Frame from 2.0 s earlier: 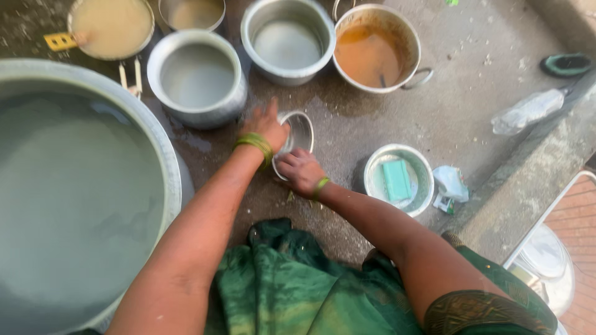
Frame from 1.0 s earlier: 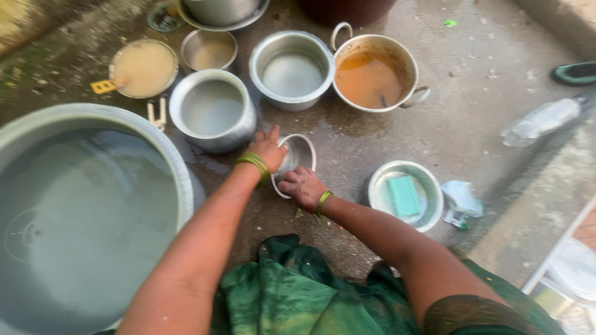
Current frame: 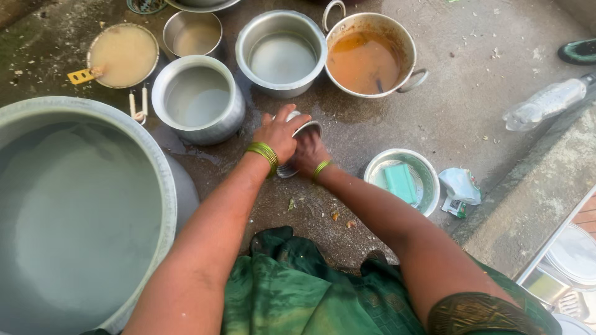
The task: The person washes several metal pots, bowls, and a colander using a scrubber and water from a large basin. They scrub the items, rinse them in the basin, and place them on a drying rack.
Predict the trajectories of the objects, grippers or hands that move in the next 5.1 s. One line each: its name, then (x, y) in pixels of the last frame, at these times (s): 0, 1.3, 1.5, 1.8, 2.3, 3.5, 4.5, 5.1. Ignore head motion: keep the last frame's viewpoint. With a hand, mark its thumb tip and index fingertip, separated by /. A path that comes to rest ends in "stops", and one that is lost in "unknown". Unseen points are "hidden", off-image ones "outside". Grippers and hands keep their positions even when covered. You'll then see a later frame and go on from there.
small straight-sided steel container: (298, 144) (250, 145) (239, 159) (259, 146) (267, 135) (247, 168) (238, 161) (239, 168)
pink and grey scrubber: hidden hidden hidden (285, 168) hidden (391, 196) stops
left hand: (289, 144)/(309, 122) (223, 119)/(245, 128) (233, 122)/(249, 140) (220, 119)/(241, 125) (255, 129)/(257, 130) (182, 139)/(175, 136) (100, 165)/(121, 165) (83, 170)/(92, 171)
right hand: (295, 177)/(289, 155) (248, 136)/(241, 120) (233, 150)/(230, 136) (291, 114)/(272, 122) (295, 116)/(275, 121) (293, 177)/(286, 157) (238, 130)/(237, 134) (238, 170)/(237, 164)

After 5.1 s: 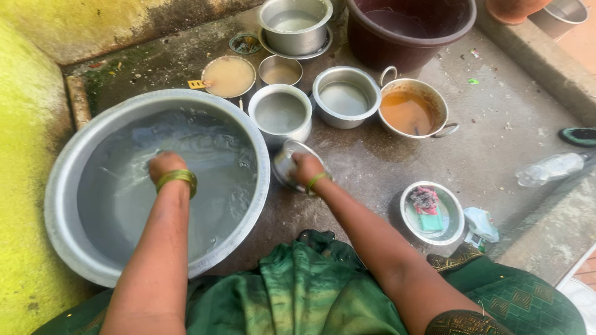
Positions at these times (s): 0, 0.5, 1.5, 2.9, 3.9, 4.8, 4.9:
small straight-sided steel container: (296, 167) (296, 169) (296, 169) (311, 147) (313, 143) (197, 129) (195, 151)
left hand: (171, 152)/(175, 155) (223, 127)/(227, 125) (234, 133)/(251, 140) (207, 120)/(202, 119) (322, 137)/(303, 118) (190, 140)/(169, 130) (185, 145)/(165, 144)
right hand: (293, 170)/(291, 167) (299, 142)/(295, 143) (296, 141)/(292, 139) (328, 133)/(322, 132) (323, 105)/(316, 123) (204, 170)/(201, 168) (204, 183)/(199, 179)

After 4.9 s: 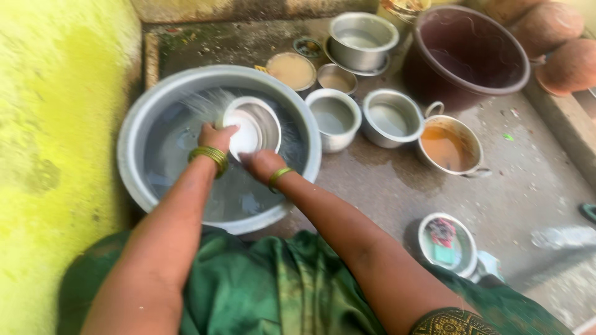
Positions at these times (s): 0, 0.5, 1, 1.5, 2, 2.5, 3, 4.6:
small straight-sided steel container: (250, 128) (258, 137) (261, 134) (249, 138) (258, 121) (267, 147) (253, 109) outside
left hand: (245, 120)/(224, 115) (233, 119)/(233, 113) (246, 117)/(240, 105) (233, 131)/(209, 134) (237, 116)/(224, 120) (233, 131)/(240, 136) (251, 111)/(259, 108) (267, 163)/(266, 147)
right hand: (249, 160)/(245, 155) (237, 130)/(236, 130) (243, 145)/(249, 139) (242, 161)/(236, 154) (248, 155)/(251, 151) (261, 133)/(254, 127) (294, 91)/(279, 90) outside

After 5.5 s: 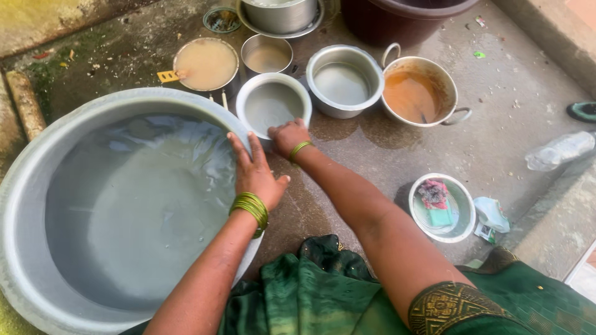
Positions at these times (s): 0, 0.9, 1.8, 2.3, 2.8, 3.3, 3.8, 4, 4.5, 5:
round-bellied aluminium pot: (274, 107) (288, 4) (328, 132) (353, 168) (339, 168) (307, 139) (321, 149) (318, 164) (324, 169) (322, 167)
pink and grey scrubber: (432, 194) (432, 194) (432, 194) (432, 194) (412, 204) (426, 199) (429, 193) (427, 192) (426, 192) (435, 183)
left hand: (286, 178)/(245, 133) (284, 183)/(262, 138) (281, 179)/(259, 139) (274, 184)/(260, 146) (343, 193)/(342, 193) (281, 159)/(288, 153) (321, 148)/(313, 147) (325, 155)/(320, 152) stops
right hand: (275, 142)/(275, 138) (328, 8)/(332, 14) (335, 127)/(337, 113) (407, 176)/(398, 164) (415, 211)/(405, 195) (442, 242)/(419, 200) (430, 229)/(418, 188) (428, 222)/(416, 193) (430, 213)/(409, 192) (432, 215)/(421, 191)

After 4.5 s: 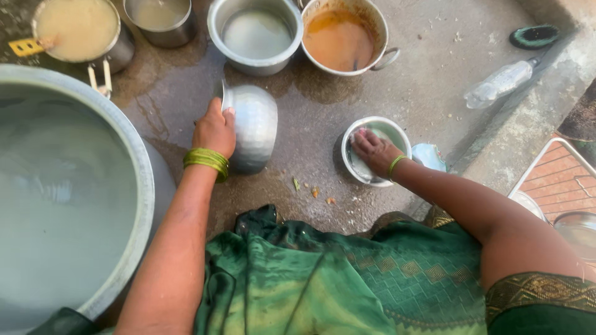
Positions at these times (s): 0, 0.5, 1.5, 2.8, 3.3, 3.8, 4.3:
round-bellied aluminium pot: (244, 128) (242, 126) (243, 127) (242, 126) (242, 122) (247, 92) (213, 95)
pink and grey scrubber: (359, 140) (371, 127) (358, 156) (367, 142) (361, 150) (298, 112) (221, 239)
turquoise soap bar: (363, 166) (363, 166) (363, 166) (378, 156) (371, 135) (380, 161) (412, 251)
left hand: (230, 108)/(222, 107) (235, 110)/(227, 109) (236, 108)/(228, 108) (234, 108)/(225, 105) (233, 104)/(227, 105) (197, 79)/(210, 76) (155, 93)/(180, 87)
right hand: (368, 159)/(345, 140) (371, 160)/(360, 135) (361, 153)/(352, 146) (365, 130)/(371, 143) (375, 156)/(365, 148) (306, 83)/(300, 101) (250, 115)/(235, 73)

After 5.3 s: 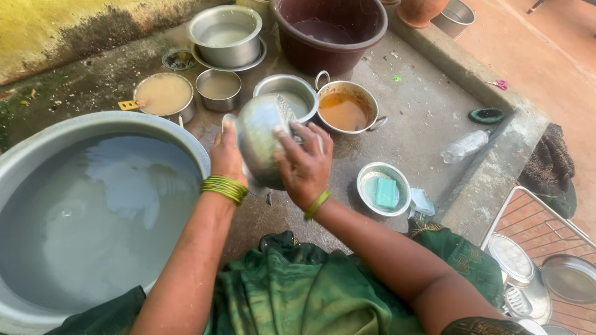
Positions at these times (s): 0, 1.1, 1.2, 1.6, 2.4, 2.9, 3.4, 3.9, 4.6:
round-bellied aluminium pot: (264, 141) (266, 163) (259, 158) (265, 120) (280, 154) (267, 151) (267, 159) (273, 167) (266, 167)
pink and grey scrubber: (296, 136) (299, 119) (300, 120) (300, 126) (307, 116) (294, 181) hidden hidden hidden
left hand: (225, 120)/(239, 120) (250, 150)/(246, 144) (206, 115)/(211, 120) (245, 148)/(252, 139) (271, 132)/(264, 149) (261, 134)/(256, 140) (280, 146)/(267, 120) (274, 141)/(278, 138) (283, 150)/(287, 147)
right hand: (285, 156)/(286, 140) (286, 129)/(286, 122) (313, 105)/(296, 108) (282, 146)/(285, 121) (288, 123)/(293, 113) (304, 150)/(294, 160) (264, 162)/(260, 158) (244, 164)/(244, 153) (249, 188)/(245, 183)

